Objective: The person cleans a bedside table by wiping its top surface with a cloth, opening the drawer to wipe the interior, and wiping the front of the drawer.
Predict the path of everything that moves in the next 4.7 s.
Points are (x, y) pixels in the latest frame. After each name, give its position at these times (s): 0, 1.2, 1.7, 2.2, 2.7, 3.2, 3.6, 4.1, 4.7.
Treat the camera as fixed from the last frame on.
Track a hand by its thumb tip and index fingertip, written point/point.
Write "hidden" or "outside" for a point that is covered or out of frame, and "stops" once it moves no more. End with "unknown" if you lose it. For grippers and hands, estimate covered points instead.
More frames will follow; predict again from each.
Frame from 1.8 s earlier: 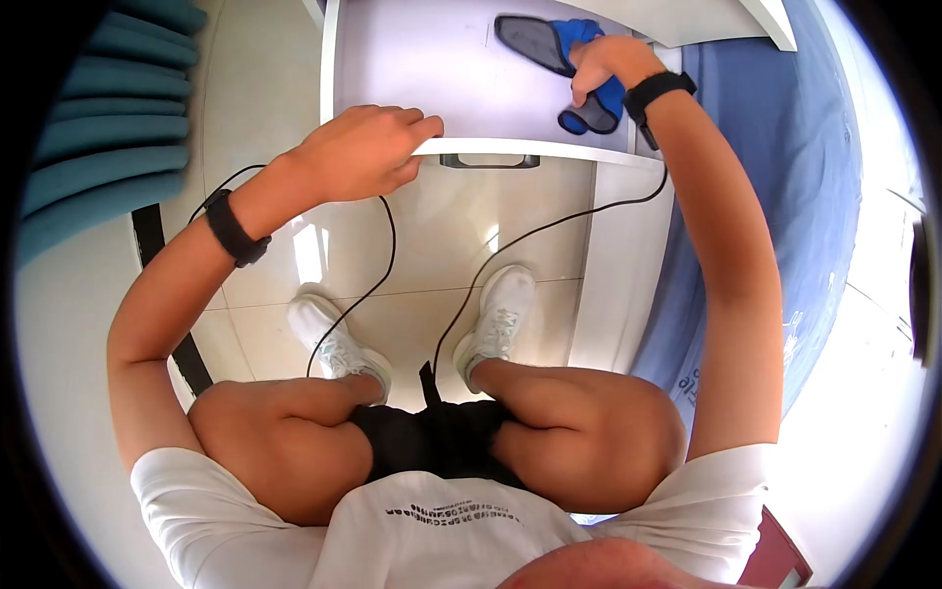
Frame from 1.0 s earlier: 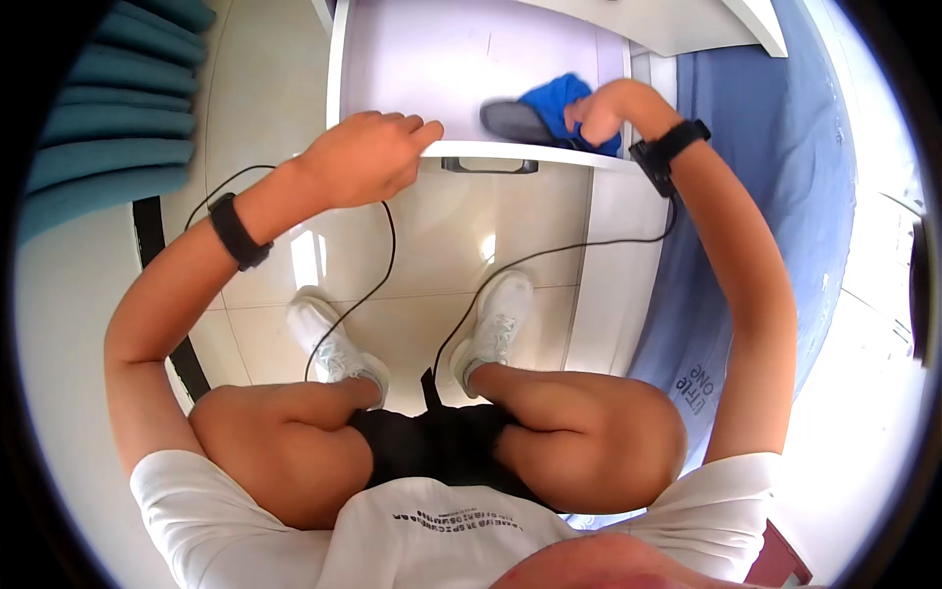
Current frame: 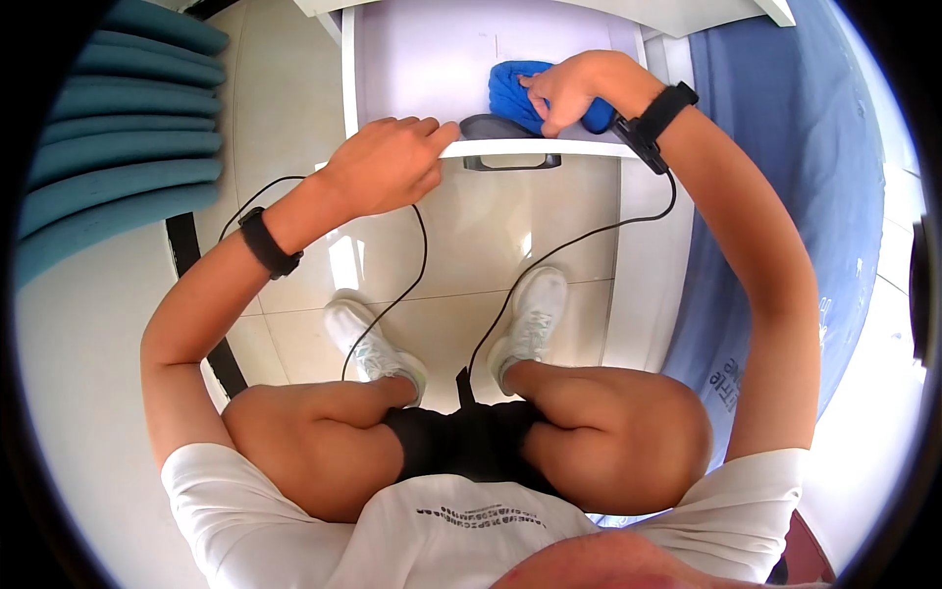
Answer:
blue and grey cleaning cloth: (527, 99) (519, 86) (544, 63) (482, 55) (480, 52) (485, 49) (496, 67) (504, 81) (529, 140)
white drawer with dark handle: (512, 150) (512, 150) (512, 150) (512, 150) (512, 150) (506, 152) (506, 153) (504, 147) (513, 73)
left hand: (427, 157)/(433, 141) (441, 118)/(441, 88) (423, 114)/(426, 84) (407, 163)/(436, 138) (471, 209)/(495, 196) (483, 220)/(500, 195) (463, 203)/(480, 189) (457, 186)/(473, 179) (476, 123)/(493, 111)
right hand: (555, 136)/(559, 113) (538, 101)/(529, 67) (553, 66)/(540, 30) (516, 75)/(508, 64) (511, 74)/(496, 54) (514, 56)/(479, 20) (534, 66)/(484, 39) (540, 50)/(537, 45) (535, 216)/(549, 193)

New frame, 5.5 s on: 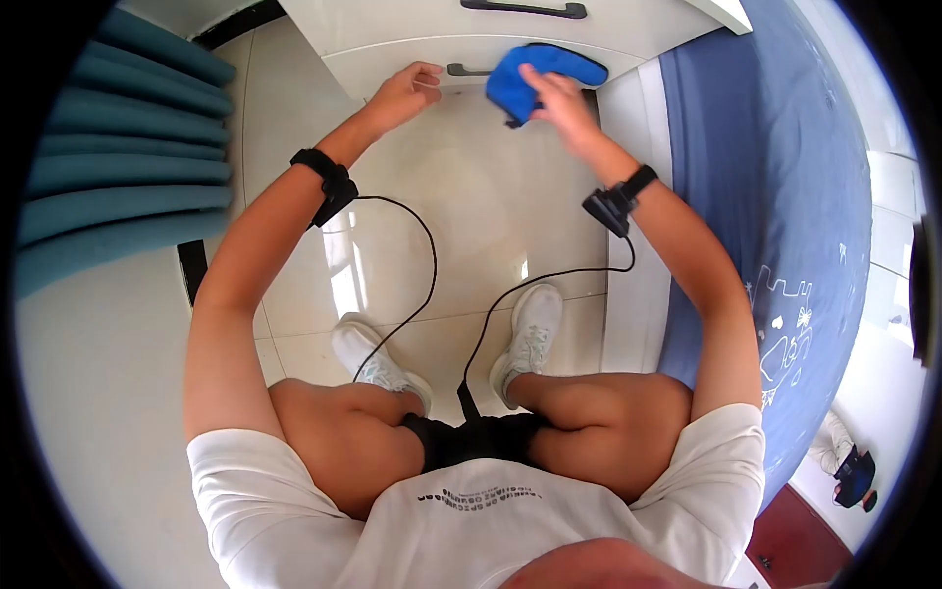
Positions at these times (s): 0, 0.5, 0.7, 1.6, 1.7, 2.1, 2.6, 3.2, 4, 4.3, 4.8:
blue and grey cleaning cloth: (530, 78) (447, 90) (428, 91) (439, 74) (455, 69) (423, 94) (427, 90) (416, 83) (420, 84) (473, 69) (546, 88)
left hand: (436, 93)/(440, 71) (414, 91)/(415, 89) (393, 92)/(396, 109) (415, 78)/(414, 85) (439, 76)/(433, 75) (404, 114)/(401, 103) (403, 117)/(413, 87) (387, 99)/(414, 69) (385, 109)/(408, 87) (437, 101)/(455, 87) (439, 100)/(473, 70)
right hand: (525, 60)/(521, 85) (434, 67)/(448, 85) (451, 72)/(470, 90) (466, 112)/(465, 97) (472, 106)/(478, 90) (446, 123)/(446, 73) (437, 107)/(450, 81) (428, 122)/(444, 74) (411, 125)/(443, 54) (461, 113)/(476, 45) (563, 80)/(574, 68)

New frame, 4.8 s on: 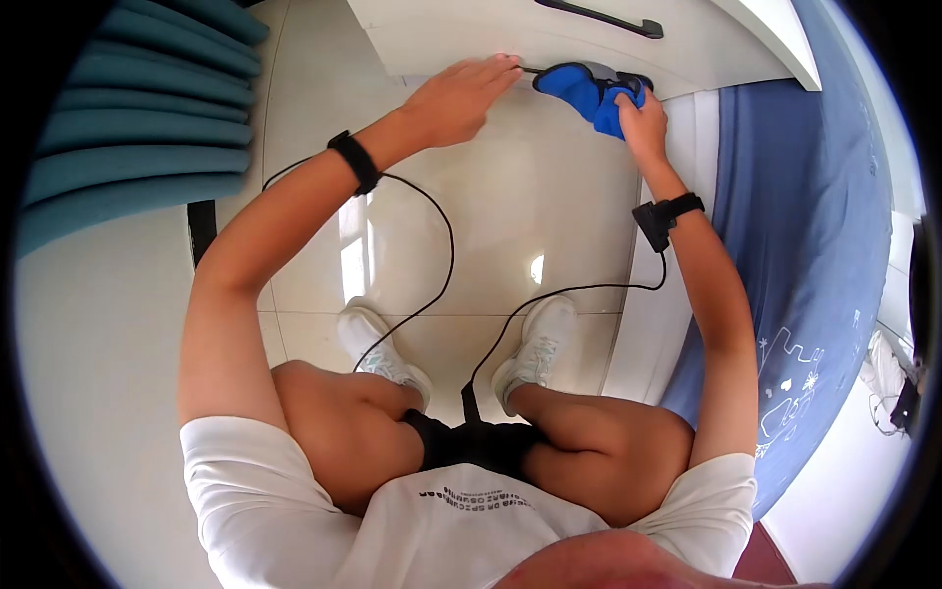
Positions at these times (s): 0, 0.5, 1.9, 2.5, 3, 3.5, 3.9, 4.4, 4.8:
blue and grey cleaning cloth: (593, 94) (556, 106) (478, 91) (429, 86) (628, 117) (561, 94) (609, 104) (467, 95) (477, 92)
left hand: (481, 93)/(522, 66) (536, 126)/(530, 84) (455, 86)/(454, 61) (418, 54)/(431, 61) (508, 88)/(541, 60) (491, 87)/(549, 63) (432, 20)/outside (356, 22)/(354, 13) (360, 12)/(366, 26)
right hand: (613, 89)/(626, 77) (561, 91)/(557, 98) (485, 79)/(481, 87) (440, 81)/(457, 61) (616, 112)/(646, 101) (557, 97)/(580, 78) (599, 105)/(622, 92) (466, 77)/(475, 76) (478, 79)/(496, 69)

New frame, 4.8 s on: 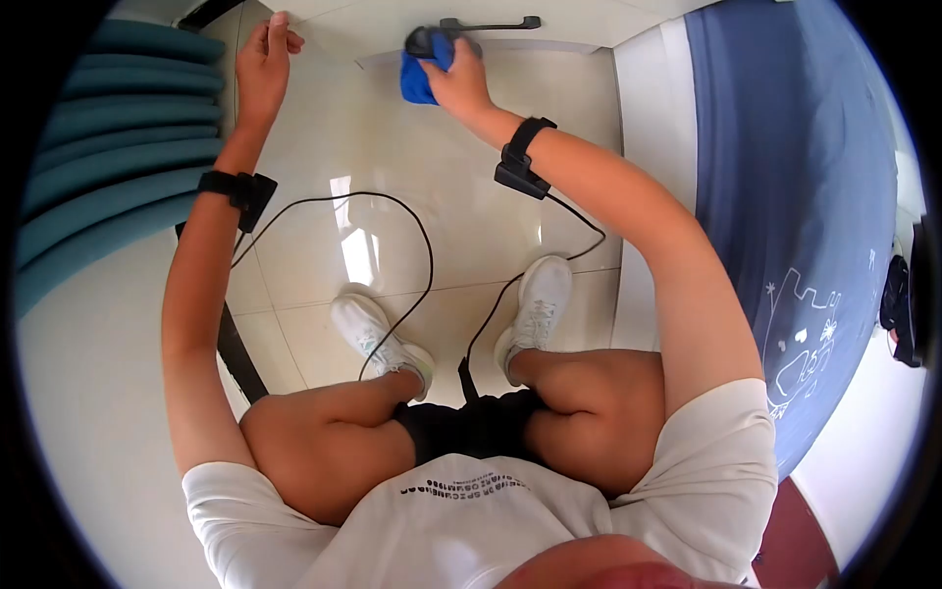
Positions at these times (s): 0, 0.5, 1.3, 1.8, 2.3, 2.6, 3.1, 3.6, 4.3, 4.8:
blue and grey cleaning cloth: (427, 63) (360, 80) (269, 40) (292, 50) (311, 55) (319, 59) (333, 61) (482, 12) outside outside
left hand: (286, 15)/(299, 25) (345, 65)/(379, 76) (259, 24)/(259, 16) (292, 27)/(273, 22) (309, 16)/(291, 21) (308, 23)/(302, 45) (310, 16)/(310, 42) (469, 27)/(456, 23) (444, 78)/(464, 50) (591, 407)/(615, 365)
right hand: (424, 50)/(442, 37) (360, 62)/(374, 57) (478, 23)/(490, 30) (474, 24)/(487, 33) (472, 17)/(487, 31) (475, 19)/(488, 31) (475, 25)/(487, 28) (448, 53)/(460, 32) outside outside/(656, 4)

